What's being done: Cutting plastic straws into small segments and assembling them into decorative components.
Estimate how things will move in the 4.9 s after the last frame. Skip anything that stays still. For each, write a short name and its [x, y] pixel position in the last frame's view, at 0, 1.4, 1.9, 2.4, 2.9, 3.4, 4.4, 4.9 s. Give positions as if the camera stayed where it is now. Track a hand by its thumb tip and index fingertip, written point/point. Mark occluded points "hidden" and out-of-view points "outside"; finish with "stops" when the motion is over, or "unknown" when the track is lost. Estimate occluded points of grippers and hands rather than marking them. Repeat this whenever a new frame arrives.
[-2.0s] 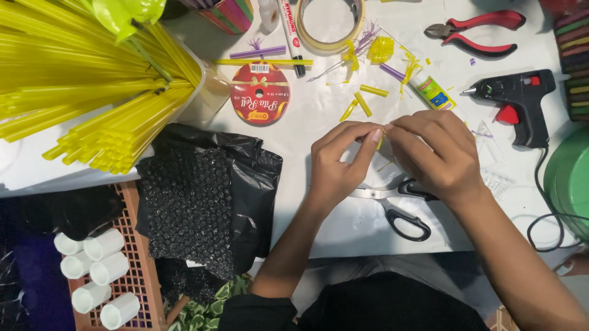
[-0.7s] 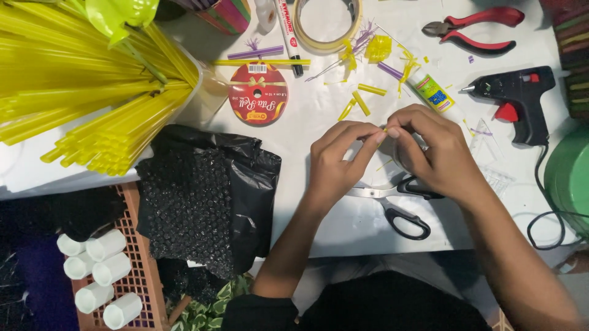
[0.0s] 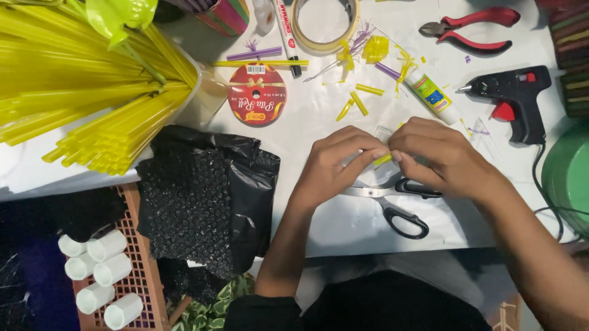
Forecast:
short yellow straw piece: [383, 159] [382, 140] [385, 140] [386, 138] [387, 136] [384, 135] [383, 136] [388, 140]
left hand: [378, 151]/[384, 151] [377, 142]/[382, 134] [381, 140]/[386, 139] [379, 139]/[385, 138] [382, 137]/[389, 134] [378, 136]/[383, 133] [378, 137]/[383, 136] [382, 140]/[389, 139]
right hand: [396, 156]/[388, 152] [385, 139]/[382, 140] [387, 136]/[387, 145] [390, 135]/[388, 140] [391, 133]/[394, 132] [392, 129]/[392, 132] [385, 135]/[386, 133] [392, 136]/[392, 136]

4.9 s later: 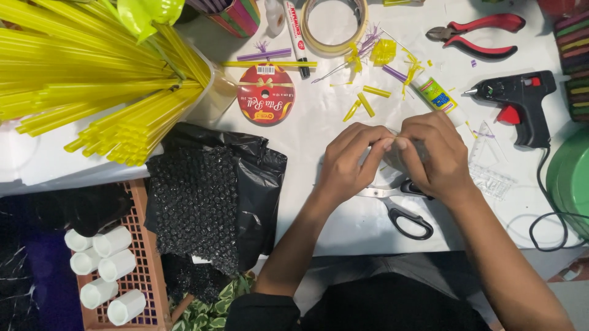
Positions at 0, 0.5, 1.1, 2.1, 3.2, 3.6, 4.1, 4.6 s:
short yellow straw piece: [395, 139] [393, 137] [394, 139] [397, 144] [418, 139] [387, 142] [389, 143] [372, 128]
left hand: [389, 139]/[396, 138] [385, 138]/[392, 137] [391, 142]/[392, 150] [390, 145]/[392, 145] [354, 131]/[354, 132] [383, 141]/[390, 121] [387, 146]/[388, 118] [370, 132]/[364, 121]
right hand: [399, 136]/[399, 136] [400, 135]/[394, 141] [397, 134]/[394, 144] [406, 136]/[399, 146] [435, 137]/[431, 138] [390, 133]/[392, 141] [394, 130]/[393, 130] [416, 226]/[421, 188]

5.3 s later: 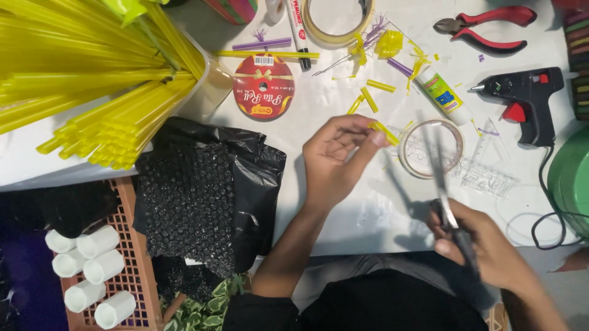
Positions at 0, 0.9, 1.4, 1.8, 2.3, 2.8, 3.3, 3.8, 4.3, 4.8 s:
black-handled scissors: [445, 208] [420, 195] [423, 194] [422, 193] [422, 195] [423, 195] [424, 196] [424, 197] stops
short yellow straw piece: [385, 133] [410, 153] [413, 152] [410, 152] [411, 153] [411, 152] [410, 154] stops
left hand: [382, 137]/[373, 128] [404, 153]/[396, 147] [412, 158]/[405, 144] [410, 158]/[400, 150] [412, 160]/[403, 152] [410, 160]/[403, 152] [410, 161]/[403, 154] [410, 163]/[401, 156] [409, 165]/[401, 157] [401, 152]/[401, 163]
right hand: [433, 243]/[437, 234] [427, 233]/[412, 231] [427, 230]/[410, 227] [426, 232]/[413, 227] [428, 231]/[413, 227] [428, 230]/[414, 228] [431, 232]/[419, 232] [432, 231]/[427, 236] [432, 233]/[430, 237] [427, 231]/[419, 234]

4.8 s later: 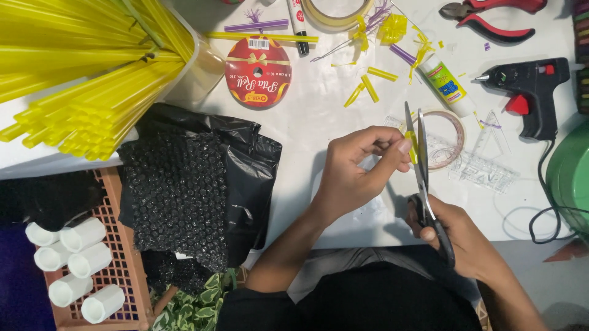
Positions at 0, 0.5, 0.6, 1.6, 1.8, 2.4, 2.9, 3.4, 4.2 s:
short yellow straw piece: [411, 148] [417, 157] [417, 157] [413, 160] [413, 161] [413, 166] [413, 171] [413, 172] [410, 151]
left hand: [405, 144]/[404, 156] [411, 153]/[407, 164] [411, 154]/[408, 164] [408, 155]/[403, 169] [407, 155]/[400, 169] [408, 161]/[403, 171] [410, 164]/[404, 178] [409, 167]/[405, 177] [406, 145]/[407, 148]
right hand: [426, 227]/[417, 229] [429, 229]/[418, 228] [428, 230]/[419, 229] [436, 230]/[431, 232] [435, 231]/[430, 231] [439, 232]/[440, 233] [441, 234]/[436, 232] [442, 236]/[439, 232] [410, 219]/[412, 215]

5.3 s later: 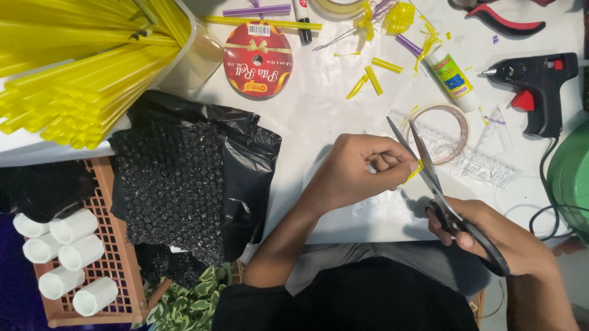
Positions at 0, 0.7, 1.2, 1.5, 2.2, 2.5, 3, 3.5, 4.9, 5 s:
black-handled scissors: [439, 196] [443, 189] [439, 190] [439, 191] [438, 192] [438, 192] [438, 191] [439, 192] [412, 189] [412, 189]
short yellow straw piece: [415, 171] [426, 151] [426, 151] [427, 152] [426, 156] [427, 156] [427, 154] [429, 147] [420, 126] [419, 127]
left hand: [409, 167]/[414, 171] [424, 163]/[421, 151] [417, 150]/[419, 153] [417, 153]/[421, 150] [419, 155]/[423, 151] [418, 154]/[423, 150] [418, 154]/[424, 150] [417, 149]/[424, 145] [412, 133]/[422, 114] [413, 134]/[423, 116]
right hand: [455, 230]/[448, 240] [448, 221]/[440, 224] [450, 225]/[432, 222] [451, 227]/[429, 222] [448, 226]/[431, 226] [446, 225]/[430, 225] [446, 224]/[433, 226] [451, 229]/[431, 227] [432, 129]/[432, 124] [428, 125]/[425, 125]

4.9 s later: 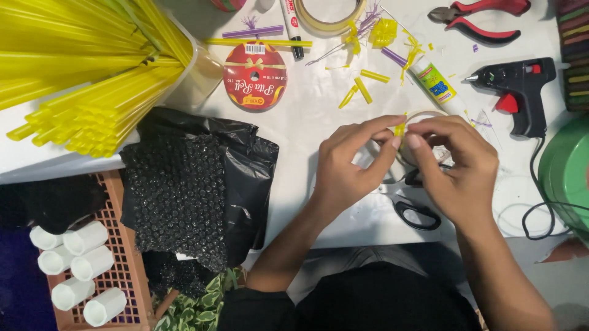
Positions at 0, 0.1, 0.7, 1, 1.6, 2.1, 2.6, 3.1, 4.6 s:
short yellow straw piece: [399, 131] [400, 132] [399, 137] [398, 144] [335, 107] [338, 103] [341, 98] stops
short yellow straw piece: [363, 90] [363, 90] [363, 90] [363, 90] [363, 90] [363, 90] [383, 85] [410, 119] [411, 137]
left hand: [393, 138]/[400, 121] [394, 139]/[401, 122] [394, 134]/[400, 125] [388, 133]/[392, 130] [324, 100]/[327, 89] [341, 101]/[340, 85] [332, 89]/[336, 74] [401, 136]/[405, 123] [407, 148]/[411, 138]
right hand: [413, 134]/[412, 129] [409, 130]/[407, 130] [408, 133]/[406, 132] [411, 131]/[410, 133] [370, 131]/[367, 124] [377, 98]/[371, 88] [389, 93]/[389, 78] [408, 130]/[414, 118] [410, 121]/[418, 142]

